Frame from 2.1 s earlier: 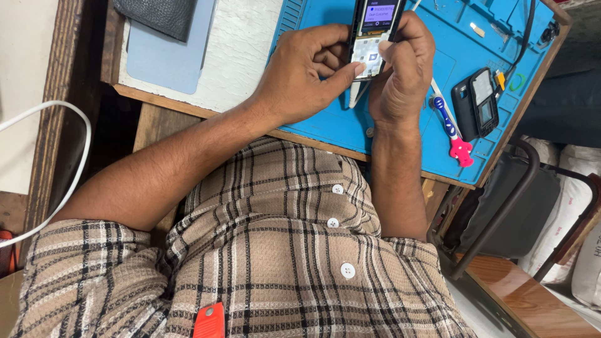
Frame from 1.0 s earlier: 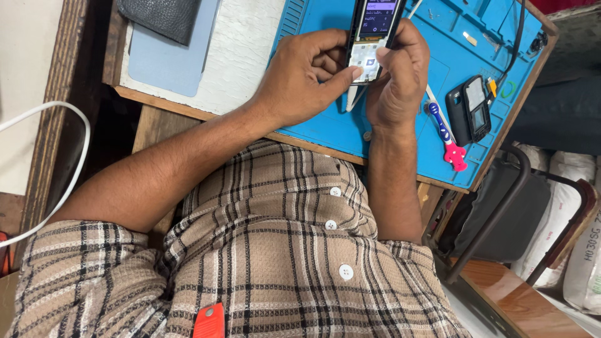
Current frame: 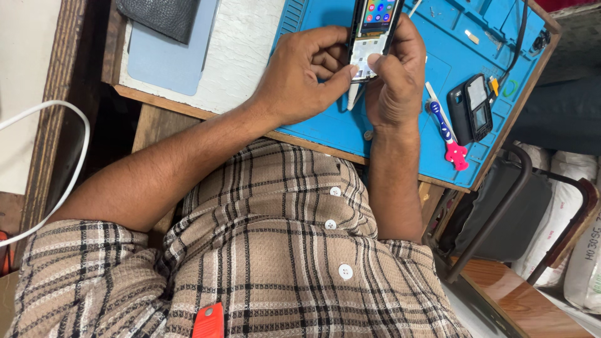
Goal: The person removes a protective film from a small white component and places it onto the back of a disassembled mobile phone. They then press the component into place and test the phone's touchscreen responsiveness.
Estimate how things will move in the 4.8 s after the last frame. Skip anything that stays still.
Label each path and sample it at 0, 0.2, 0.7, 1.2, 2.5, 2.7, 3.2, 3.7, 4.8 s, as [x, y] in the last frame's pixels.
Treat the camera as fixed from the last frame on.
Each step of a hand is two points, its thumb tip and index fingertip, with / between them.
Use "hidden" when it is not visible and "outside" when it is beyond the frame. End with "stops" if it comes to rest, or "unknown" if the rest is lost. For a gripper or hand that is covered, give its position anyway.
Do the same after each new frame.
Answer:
right hand: [377, 62]/[375, 20] [375, 60]/[375, 20] [372, 62]/[375, 20] [372, 58]/[375, 17] [372, 61]/[376, 15] [371, 61]/[377, 15] [372, 61]/[375, 20] [374, 55]/[377, 17] [389, 52]/[376, 23]

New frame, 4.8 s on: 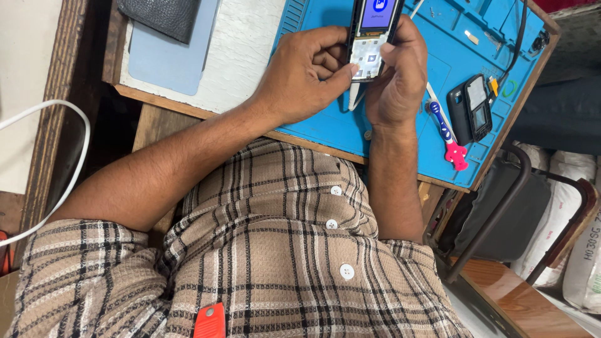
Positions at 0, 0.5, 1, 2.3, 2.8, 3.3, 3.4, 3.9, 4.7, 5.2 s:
right hand: [389, 51]/[376, 22] [394, 50]/[377, 26] [390, 54]/[378, 29] [384, 59]/[376, 26] [373, 58]/[374, 18] [369, 58]/[373, 20] stops

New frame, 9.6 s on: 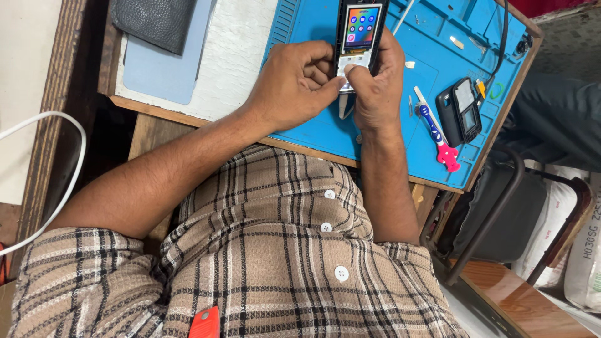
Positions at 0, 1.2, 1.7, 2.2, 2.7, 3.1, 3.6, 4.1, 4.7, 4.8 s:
black keypad phone with exposed white key sheet: [359, 43] [277, 80] [348, 10] [370, 11] [368, 8] [365, 2] stops
left hand: [341, 81]/[335, 75] [282, 116]/[276, 112] [339, 65]/[330, 54] [352, 62]/[344, 53] [349, 59]/[342, 52] [349, 56]/[342, 48] stops
right hand: [353, 68]/[354, 40] [282, 106]/[271, 74] [346, 47]/[339, 9] [361, 46]/[361, 5] [360, 44]/outside [362, 43]/[359, 2] stops

